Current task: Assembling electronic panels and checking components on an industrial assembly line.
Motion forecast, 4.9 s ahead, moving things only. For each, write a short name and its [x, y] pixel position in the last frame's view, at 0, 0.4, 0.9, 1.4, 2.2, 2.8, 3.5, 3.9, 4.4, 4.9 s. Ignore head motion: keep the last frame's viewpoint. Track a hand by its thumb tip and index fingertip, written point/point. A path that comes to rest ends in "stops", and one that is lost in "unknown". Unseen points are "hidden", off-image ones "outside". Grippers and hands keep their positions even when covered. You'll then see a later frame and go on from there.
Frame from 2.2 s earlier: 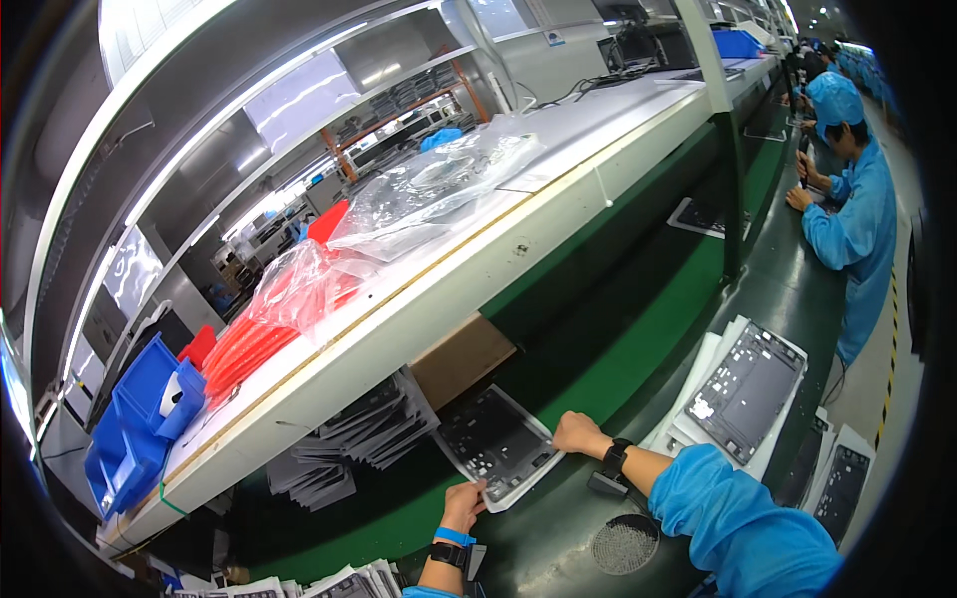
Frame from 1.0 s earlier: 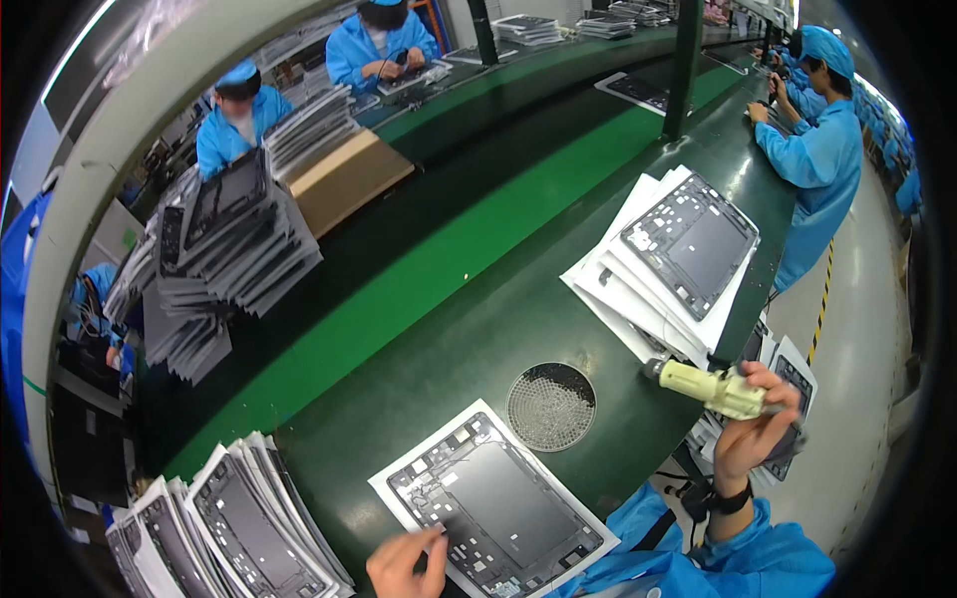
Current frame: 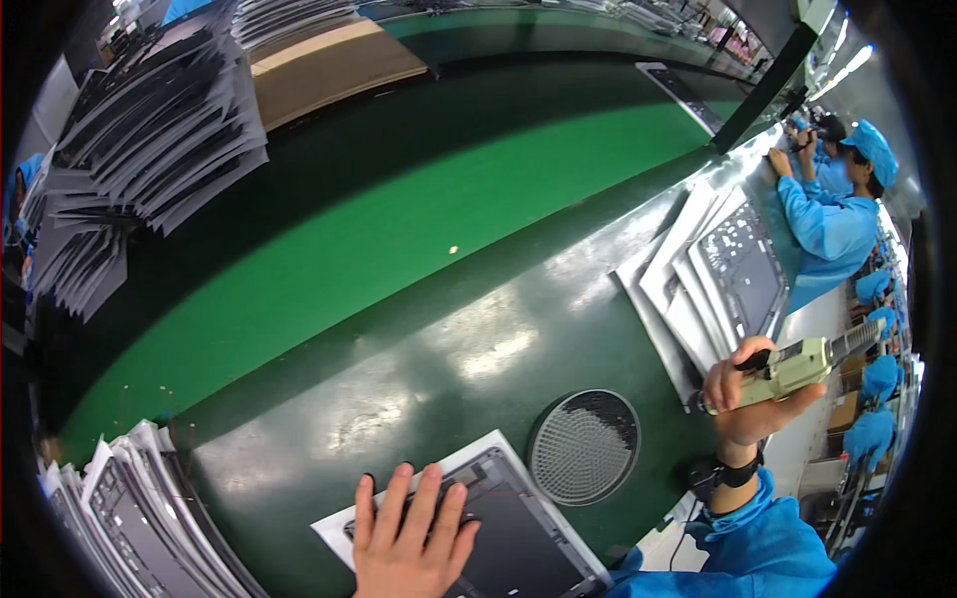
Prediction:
pale yellow electric screwdriver: [775, 375] [756, 489] [702, 494] [697, 501] [621, 520] [712, 520] [695, 522] [681, 519] [688, 588] [579, 540]
right hand: [828, 395]/[745, 358] [808, 525]/[686, 501] [630, 503]/[621, 488] [695, 533]/[623, 495] outside/[509, 507] [767, 577]/[617, 511] [746, 561]/[624, 511] [724, 550]/[609, 500] unknown

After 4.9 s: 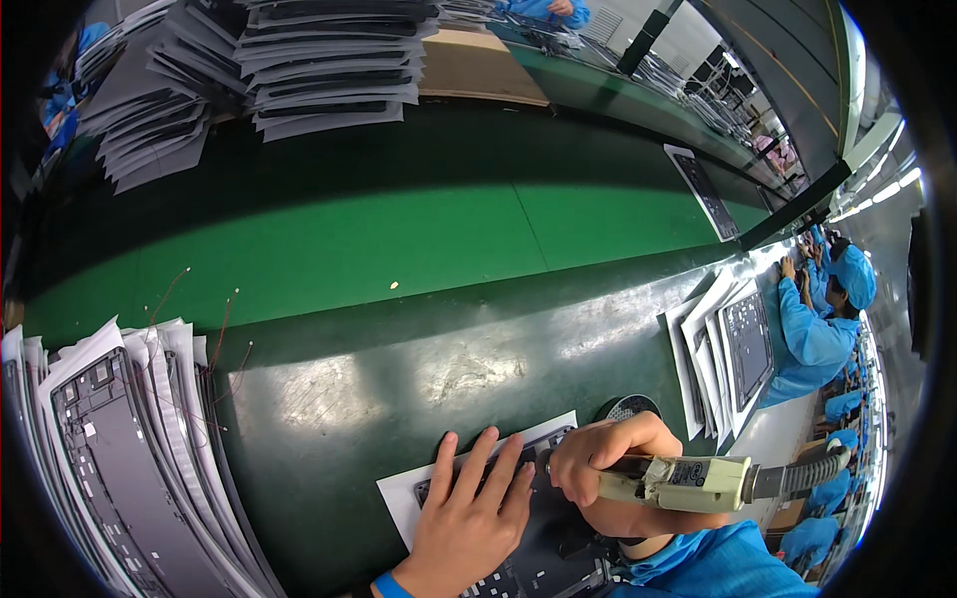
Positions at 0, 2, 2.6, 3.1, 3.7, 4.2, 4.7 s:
black tablet panel on white sheet: [516, 523] [585, 547] hidden hidden hidden hidden hidden
pale yellow electric screwdriver: [661, 481] [702, 455] stops
left hand: [526, 497]/[523, 475] [415, 590]/[417, 569] [87, 526]/[95, 520] outside/[150, 576] [219, 573]/[208, 543] [262, 556]/[256, 532] [287, 560]/[286, 542]
right hand: [729, 519]/[602, 454] [595, 550]/[598, 524] [569, 559]/[579, 538] [440, 542]/[433, 496] [407, 526]/[407, 503] [403, 507]/[407, 493] [397, 501]/[399, 486]

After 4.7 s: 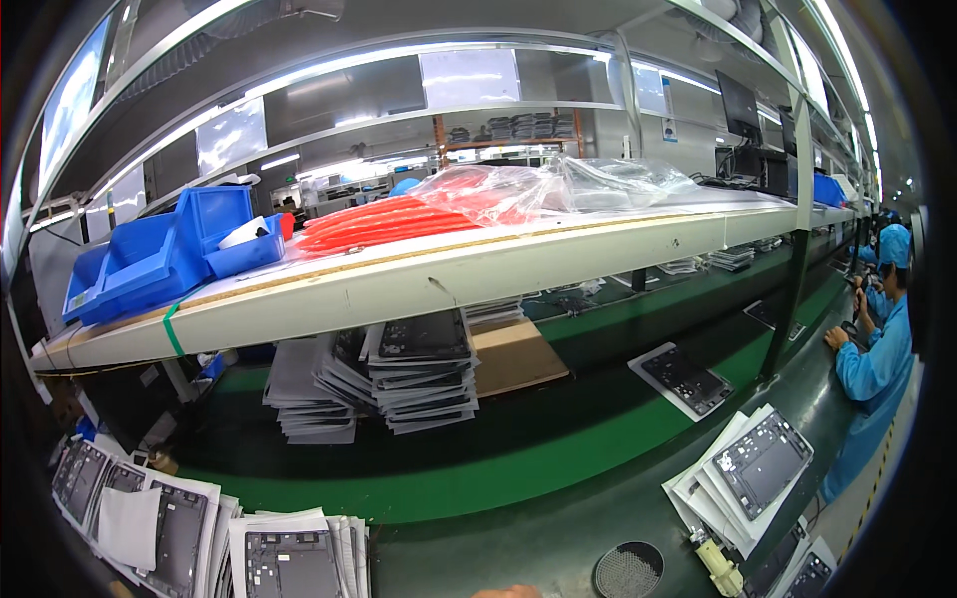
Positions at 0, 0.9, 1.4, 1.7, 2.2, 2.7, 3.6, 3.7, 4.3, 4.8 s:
right hand: outside outside outside outside [476, 595]/outside [486, 594]/outside [520, 588]/outside [516, 589]/outside [463, 593]/outside [491, 597]/outside

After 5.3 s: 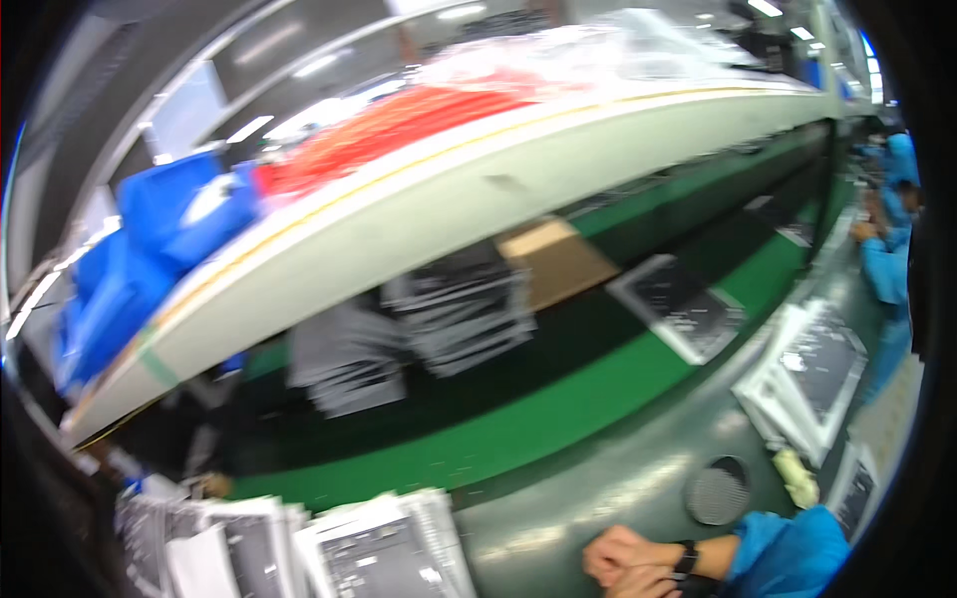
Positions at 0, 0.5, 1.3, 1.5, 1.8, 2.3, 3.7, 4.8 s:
black tablet panel on white sheet: [677, 306] [677, 306] [673, 331] [666, 332] [659, 328] [631, 511] [651, 586] [658, 575]
pale yellow electric screwdriver: [794, 477] [794, 477] [794, 477] [794, 477] [794, 477] [794, 477] [808, 415] [705, 409]
left hand: [672, 591]/[673, 585] [598, 553]/[599, 542] [645, 503]/[643, 494] [643, 507]/[644, 501] [643, 501]/[644, 493] [578, 577]/[581, 558] [647, 559]/[658, 533] [653, 561]/[663, 533]
right hand: [590, 553]/[617, 566] [744, 382]/[737, 369] [722, 318]/[725, 315] [719, 323]/[724, 321] [705, 314]/[708, 315] [715, 519]/[704, 514] [892, 415]/[881, 400] [812, 479]/[749, 464]

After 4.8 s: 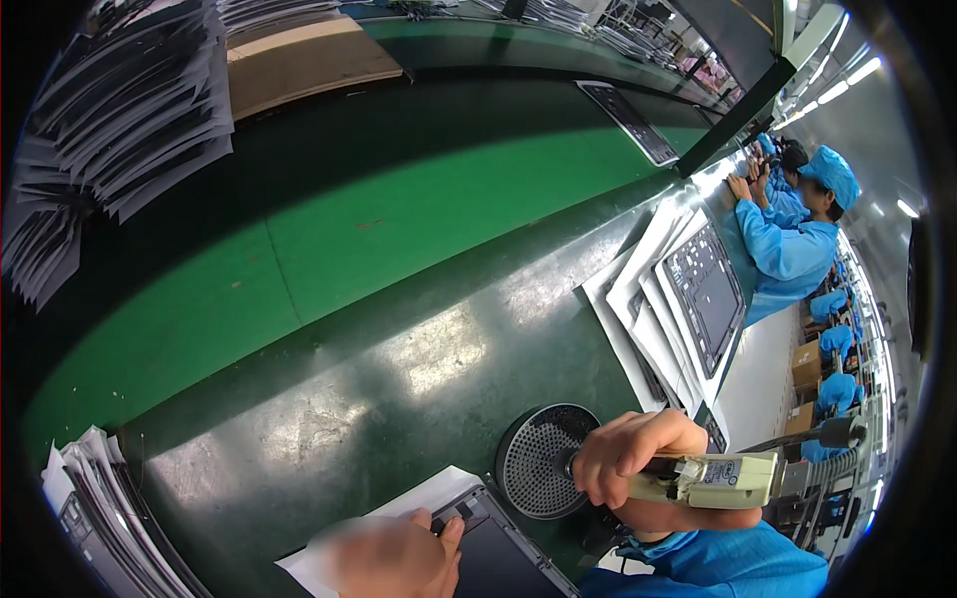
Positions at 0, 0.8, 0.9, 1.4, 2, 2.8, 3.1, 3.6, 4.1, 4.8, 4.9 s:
black tablet panel on white sheet: [464, 561] [450, 572] [448, 573] [441, 578] [433, 534] [462, 548] [447, 559] [456, 558] stops
pale yellow electric screwdriver: [688, 478] [709, 548] [667, 547] [622, 540] [597, 544] [712, 359] [735, 484] [669, 481] stops
left hand: [449, 560]/[455, 524] [456, 559]/[457, 528] [454, 558]/[453, 528] [457, 561]/[451, 529] [446, 552]/[456, 518] [432, 565]/[434, 527] [428, 573]/[428, 538] stops
right hand: [764, 518]/[636, 466] outside/[659, 570] outside/[582, 570] outside/[530, 547] [604, 540]/[530, 531] [770, 366]/[688, 335] [797, 526]/[705, 456] [732, 529]/[626, 449] [718, 540]/[607, 454] [719, 540]/[615, 450] [718, 541]/[617, 451]

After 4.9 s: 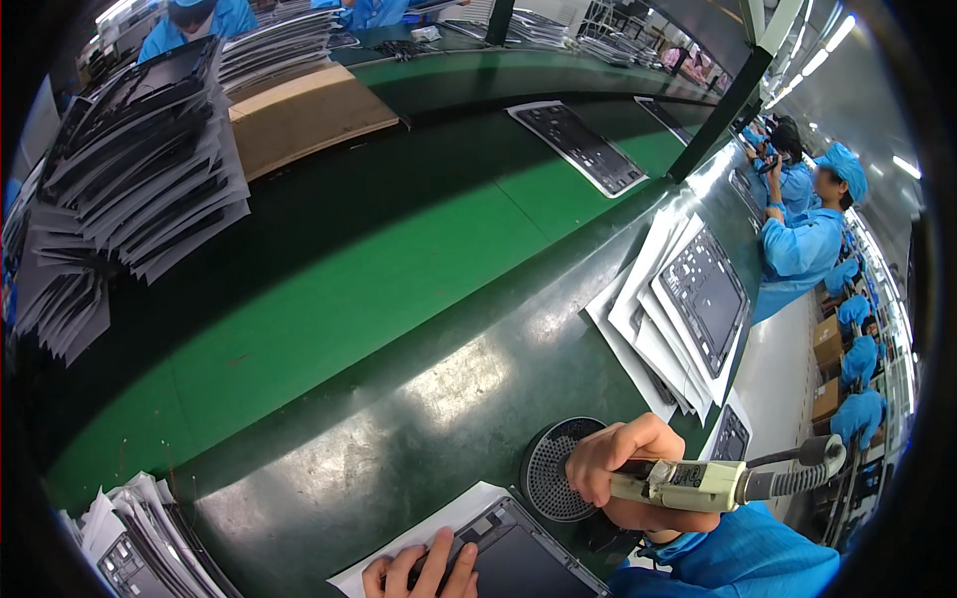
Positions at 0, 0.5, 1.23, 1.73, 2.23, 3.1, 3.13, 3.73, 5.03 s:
black tablet panel on white sheet: [490, 562] [492, 574] [489, 577] [489, 575] [486, 551] [425, 584] [405, 584] outside outside
pale yellow electric screwdriver: [665, 483] [735, 509] [582, 578] [555, 572] [696, 465] [668, 434] stops
left hand: [470, 578]/[469, 548] [474, 575]/[471, 545] [476, 576]/[474, 548] [471, 568]/[470, 547] [456, 562]/[461, 531] outside outside unknown
right hand: [718, 529]/[618, 456] [790, 555]/[715, 483] outside/[509, 561] outside/[488, 557] [722, 449]/[682, 453] [594, 586]/[565, 547] [587, 583]/[560, 546] outside/[516, 593] outside/[391, 571]

